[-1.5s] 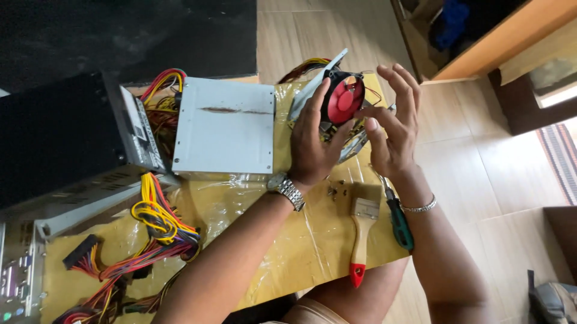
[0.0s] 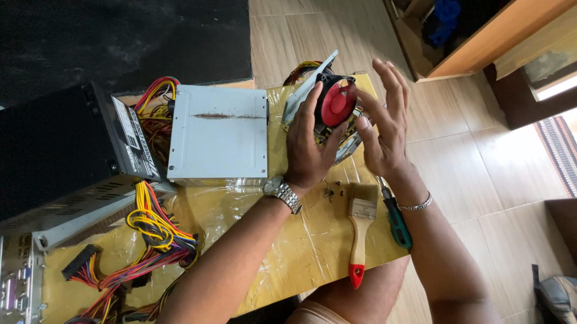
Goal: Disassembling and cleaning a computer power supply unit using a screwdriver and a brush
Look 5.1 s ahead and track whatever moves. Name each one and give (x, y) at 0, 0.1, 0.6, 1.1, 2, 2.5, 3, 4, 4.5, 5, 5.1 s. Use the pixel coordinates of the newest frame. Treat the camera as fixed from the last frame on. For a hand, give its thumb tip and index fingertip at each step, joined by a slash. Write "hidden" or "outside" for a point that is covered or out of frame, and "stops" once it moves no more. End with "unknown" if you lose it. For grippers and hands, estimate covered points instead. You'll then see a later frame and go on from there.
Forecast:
red-bladed cooling fan: (336, 103) (338, 101) (338, 102) (340, 102) (337, 102) (335, 98) (335, 96) (335, 101) (329, 94) (327, 89) (327, 89)
left hand: (347, 121)/(319, 84) (347, 122)/(319, 84) (347, 122)/(321, 84) (349, 122)/(323, 82) (349, 122)/(323, 83) (351, 121)/(319, 81) (351, 121)/(320, 82) (360, 118)/(323, 82) (356, 115)/(316, 77) (353, 114)/(340, 74) (347, 126)/(339, 87)
right hand: (359, 119)/(348, 95) (361, 120)/(347, 116) (359, 119)/(348, 88) (362, 117)/(347, 111) (359, 114)/(346, 102) (399, 94)/(377, 76) (406, 87)/(385, 72) (401, 79)/(376, 75) (398, 77)/(373, 74) (399, 75)/(377, 70) (403, 72)/(381, 64)

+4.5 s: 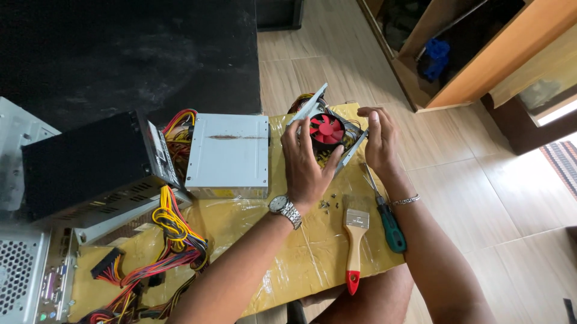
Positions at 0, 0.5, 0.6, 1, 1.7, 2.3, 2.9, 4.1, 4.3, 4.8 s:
black power supply unit with cables: (97, 168) (97, 168) (97, 168) (97, 168) (97, 168) (97, 168) (104, 198) (233, 250) (223, 271) (245, 281)
left hand: (343, 144)/(310, 116) (337, 141)/(324, 112) (331, 150)/(322, 121) (257, 244)/(254, 231) (214, 291)/(203, 270) (213, 303)/(198, 287) (207, 290)/(169, 268) outside outside outside/(175, 319)
right hand: (375, 113)/(357, 113) (376, 111)/(359, 109) (378, 109)/(362, 105) (377, 113)/(365, 103) (289, 133)/(291, 104) (107, 225)/(30, 165) (91, 286)/outside (244, 317)/(271, 235) outside/(270, 254) outside/(280, 279)

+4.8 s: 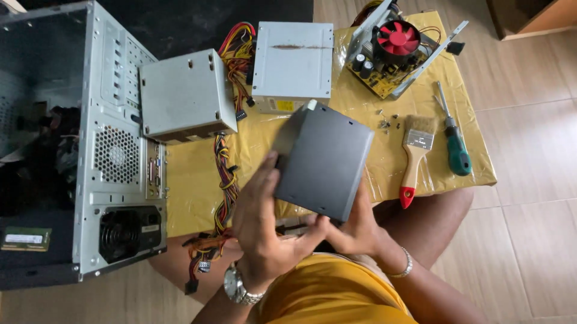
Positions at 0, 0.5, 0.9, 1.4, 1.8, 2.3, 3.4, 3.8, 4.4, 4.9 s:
black power supply unit with cables: (323, 162) (292, 165) (298, 169) (298, 163) (297, 158) stops
green-handled screwdriver: (457, 150) (457, 150) (457, 150) (457, 150) (457, 150) (452, 147) (343, 264) (342, 250) (339, 246) (410, 189)
metal screwdriver bit: hidden hidden hidden hidden hidden (439, 100) (323, 229) (317, 225) (308, 227) (403, 159)
left hand: (322, 208)/(273, 171) (313, 203)/(330, 185) (326, 208)/(337, 190) (324, 198)/(342, 179) (329, 188)/(342, 169) (314, 190)/(345, 170) (336, 223)/(353, 217) (325, 229)/(333, 227) (319, 227)/(327, 226) (323, 222)/(330, 212)
right hand: (324, 217)/(351, 169) (342, 191)/(337, 174) (345, 188)/(339, 168) (441, 153)/(454, 136) (408, 160)/(436, 144) (457, 152)/(467, 147) (347, 249)/(332, 262) (340, 245)/(336, 252) (323, 243)/(330, 238) (412, 174)/(419, 172)

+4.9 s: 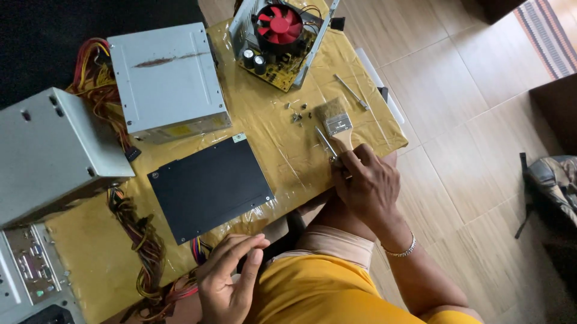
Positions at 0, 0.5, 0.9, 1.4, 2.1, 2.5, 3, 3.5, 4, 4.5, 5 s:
black power supply unit with cables: (211, 188) (211, 188) (211, 188) (211, 188) (211, 188) (211, 188) (211, 188) (211, 188) (204, 204) stops
green-handled screwdriver: (343, 167) (380, 118) (371, 102) (259, 252) (250, 265) (255, 265) (286, 249) (415, 175) (319, 207) (287, 200) (279, 170)
metal screwdriver bit: (352, 92) (352, 92) (348, 81) (216, 257) (193, 277) (212, 271) (227, 240) (305, 197) (211, 243) (188, 238) (200, 227)
left hand: (259, 253)/(264, 239) (268, 245)/(267, 227) (273, 247)/(272, 231) (247, 250)/(248, 239) (236, 258)/(234, 249) (251, 257)/(248, 250) (235, 254)/(230, 244) (254, 209)/(232, 186) (249, 219)/(222, 200) stops
right hand: (338, 160)/(344, 155) (364, 111)/(377, 101) (368, 101)/(373, 97) (260, 246)/(258, 245) (264, 251)/(250, 230) (263, 255)/(257, 237) (296, 251)/(280, 224) (444, 170)/(467, 141) (354, 197)/(385, 154) (323, 192)/(347, 142) (306, 150)/(321, 112)

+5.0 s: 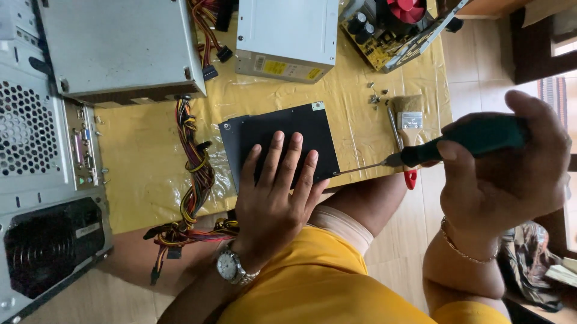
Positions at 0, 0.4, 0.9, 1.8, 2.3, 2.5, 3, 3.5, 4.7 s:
green-handled screwdriver: (469, 141) (461, 130) (452, 161) (435, 180) (432, 178) (438, 174) (433, 168) (433, 171) (439, 161)
metal screwdriver bit: (363, 168) (360, 166) (354, 172) (349, 174) (348, 176) (348, 175) (349, 176) (353, 175) (365, 177)
left hand: (325, 178)/(312, 150) (324, 179)/(312, 149) (322, 179)/(311, 151) (321, 180)/(309, 152) (328, 179)/(308, 151) (327, 179)/(308, 153) (332, 176)/(312, 154) (339, 176)/(328, 164) (339, 180)/(338, 165)
right hand: (445, 133)/(520, 101) (434, 115)/(502, 89) (425, 150)/(501, 124) (441, 182)/(425, 214) (493, 208)/(487, 155) (501, 199)/(502, 149) (461, 175)/(493, 148) (461, 177)/(485, 149) (422, 167)/(482, 132)

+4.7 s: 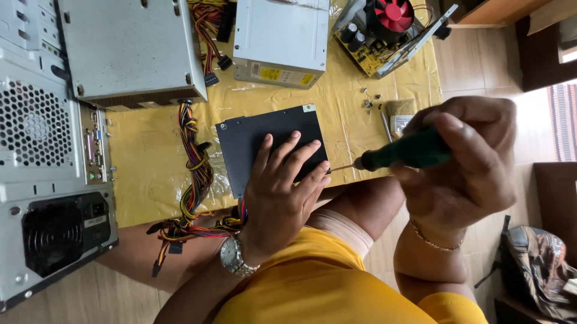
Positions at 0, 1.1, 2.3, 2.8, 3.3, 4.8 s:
black power supply unit with cables: (272, 150) (272, 148) (279, 151) (283, 161) stops
green-handled screwdriver: (408, 151) (449, 166) (470, 191) (496, 154) (432, 90) (386, 75)
metal screwdriver bit: (343, 167) (367, 175) (409, 200) (391, 168) (345, 119) (326, 116)
left hand: (328, 178)/(325, 163) (328, 174)/(326, 172) (367, 98)/(345, 101) (344, 187)/(307, 116) (341, 186)/(301, 117) (335, 183)/(308, 122)
right hand: (394, 158)/(441, 122) (445, 188)/(513, 143) (467, 198)/(511, 177) (513, 168)/(568, 136) (433, 97)/(497, 56) (410, 74)/(423, 16)

